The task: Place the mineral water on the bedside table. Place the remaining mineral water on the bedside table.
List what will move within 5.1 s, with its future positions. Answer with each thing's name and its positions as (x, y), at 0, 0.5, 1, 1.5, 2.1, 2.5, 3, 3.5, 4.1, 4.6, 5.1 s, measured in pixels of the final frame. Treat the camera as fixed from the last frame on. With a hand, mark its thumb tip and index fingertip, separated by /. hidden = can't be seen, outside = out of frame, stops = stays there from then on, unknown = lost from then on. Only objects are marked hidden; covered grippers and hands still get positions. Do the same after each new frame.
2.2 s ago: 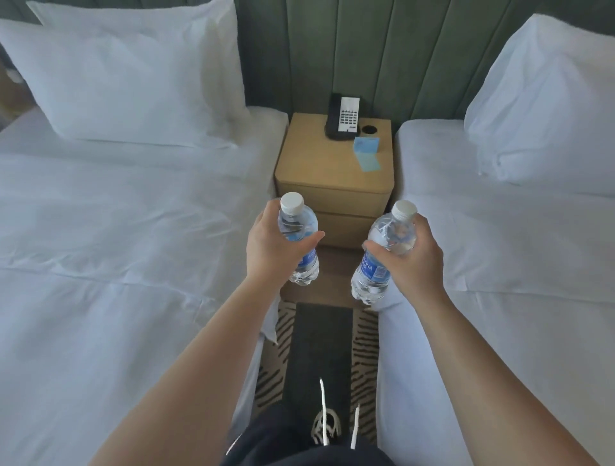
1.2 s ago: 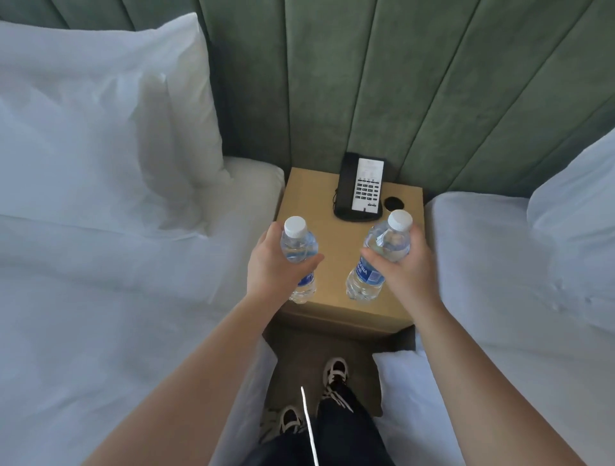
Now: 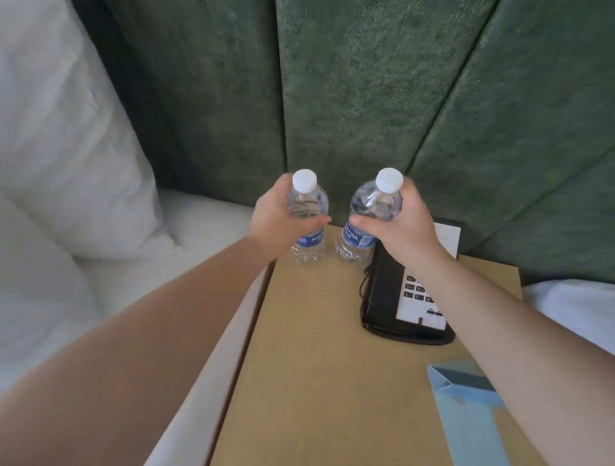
clear water bottle with blue label: (307, 217) (308, 213) (309, 212) (312, 208) (318, 202) (318, 205) (318, 205) (318, 205) hidden hidden hidden
clear water bottle with blue label: (369, 215) (366, 221) (370, 219) (369, 219) (363, 211) (352, 212) (352, 212) (352, 212) (352, 212) hidden hidden
left hand: (325, 220)/(306, 191) (327, 223)/(305, 177) (317, 216)/(310, 186) (323, 198)/(307, 184) (326, 194)/(312, 176) (329, 203)/(289, 163) (356, 361)/(317, 275) outside unknown
right hand: (352, 218)/(378, 183) (343, 228)/(366, 188) (358, 217)/(380, 194) (354, 211)/(381, 191) (352, 202)/(374, 184) (366, 206)/(402, 178) (450, 353)/(491, 297) outside unknown

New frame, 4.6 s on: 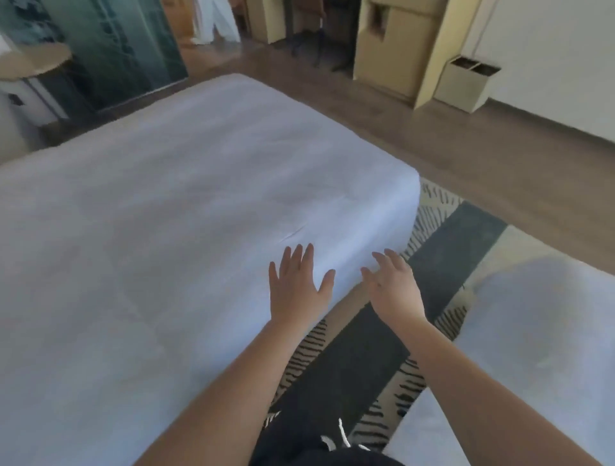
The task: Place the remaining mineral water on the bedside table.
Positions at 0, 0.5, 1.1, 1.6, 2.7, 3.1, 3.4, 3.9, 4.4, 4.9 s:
left hand: (332, 267)/(309, 241) (449, 198)/(434, 177) (484, 109)/(471, 99) (476, 54)/(460, 49) outside outside outside outside outside outside
right hand: (364, 266)/(375, 250) (473, 207)/(485, 205) (516, 116)/(525, 117) (501, 59)/(503, 59) outside/(382, 1) outside outside outside outside outside

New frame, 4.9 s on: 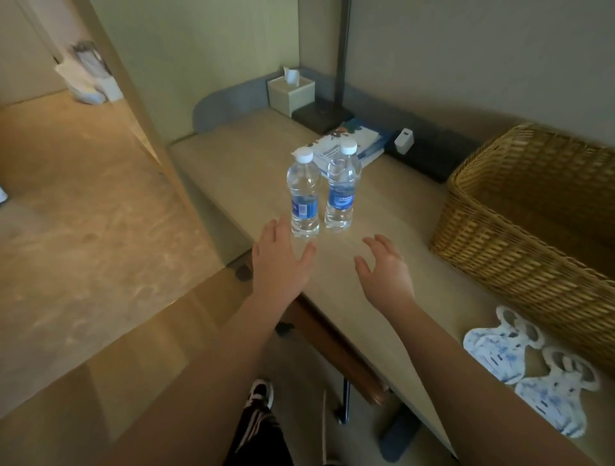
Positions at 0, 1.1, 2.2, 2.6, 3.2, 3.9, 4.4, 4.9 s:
clear water bottle with blue label: (305, 194) (309, 199) outside hidden hidden hidden hidden hidden
clear water bottle with blue label: (342, 185) (351, 193) outside hidden hidden hidden hidden hidden
left hand: (312, 238)/(282, 212) (321, 187)/(318, 170) outside unknown
right hand: (358, 256)/(365, 238) (329, 173)/(353, 163) outside unknown

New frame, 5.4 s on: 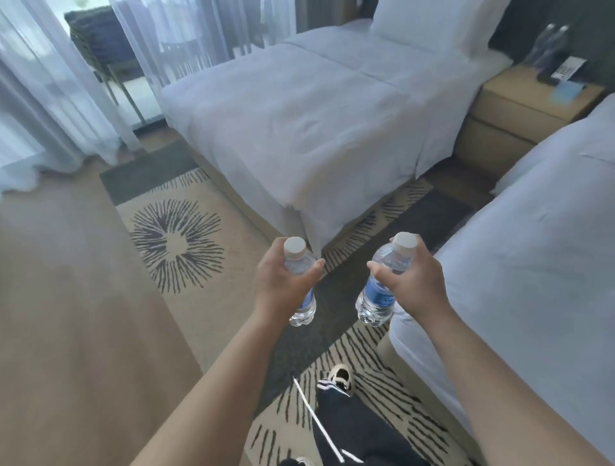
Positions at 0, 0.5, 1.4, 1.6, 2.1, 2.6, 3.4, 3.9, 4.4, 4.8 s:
clear water bottle with blue label: (299, 282) (369, 136) (472, 48) (485, 43) (528, 26) (538, 22) (531, 40) stops
clear water bottle with blue label: (386, 280) (420, 148) (506, 60) (521, 49) (565, 28) (571, 23) (552, 39) (547, 45) stops
left hand: (322, 262)/(303, 253) (388, 126)/(375, 120) (489, 42)/(482, 35) (502, 38)/(499, 28) (541, 21)/(536, 15) (553, 15)/(544, 14) (542, 37)/(535, 35) (542, 36)/(535, 37) (530, 39)/(532, 33) (533, 40)/(534, 37)
right hand: (367, 264)/(391, 242) (408, 135)/(430, 125) (504, 52)/(522, 50) (518, 43)/(534, 40) (562, 22)/(573, 21) (568, 17)/(577, 20) (547, 35)/(555, 37) (542, 42)/(551, 41) (548, 39)/(556, 35) (547, 42)/(550, 37)

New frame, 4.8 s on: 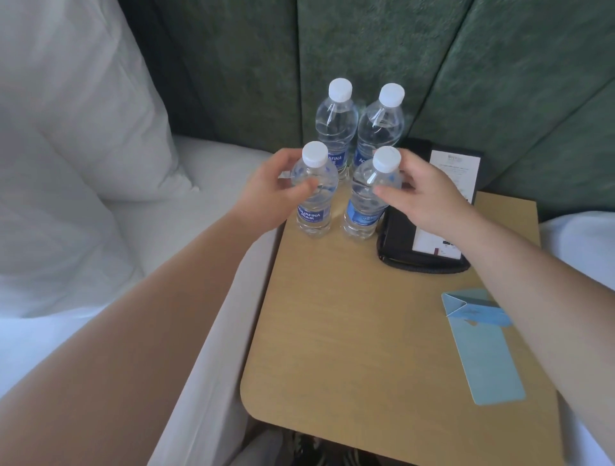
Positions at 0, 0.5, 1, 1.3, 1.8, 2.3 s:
clear water bottle with blue label: (314, 189) (324, 185) (325, 183) (329, 183) (330, 161) (332, 161)
clear water bottle with blue label: (371, 193) (372, 189) (374, 186) (375, 186) (375, 167) (376, 168)
left hand: (316, 180)/(311, 157) (329, 171)/(323, 150) (330, 172)/(324, 149) (343, 171)/(323, 148) (339, 152)/(329, 127) (336, 152)/(302, 121)
right hand: (370, 187)/(371, 158) (370, 186)/(389, 161) (361, 182)/(389, 154) (366, 188)/(384, 153) (361, 163)/(390, 137) (380, 159)/(417, 130)

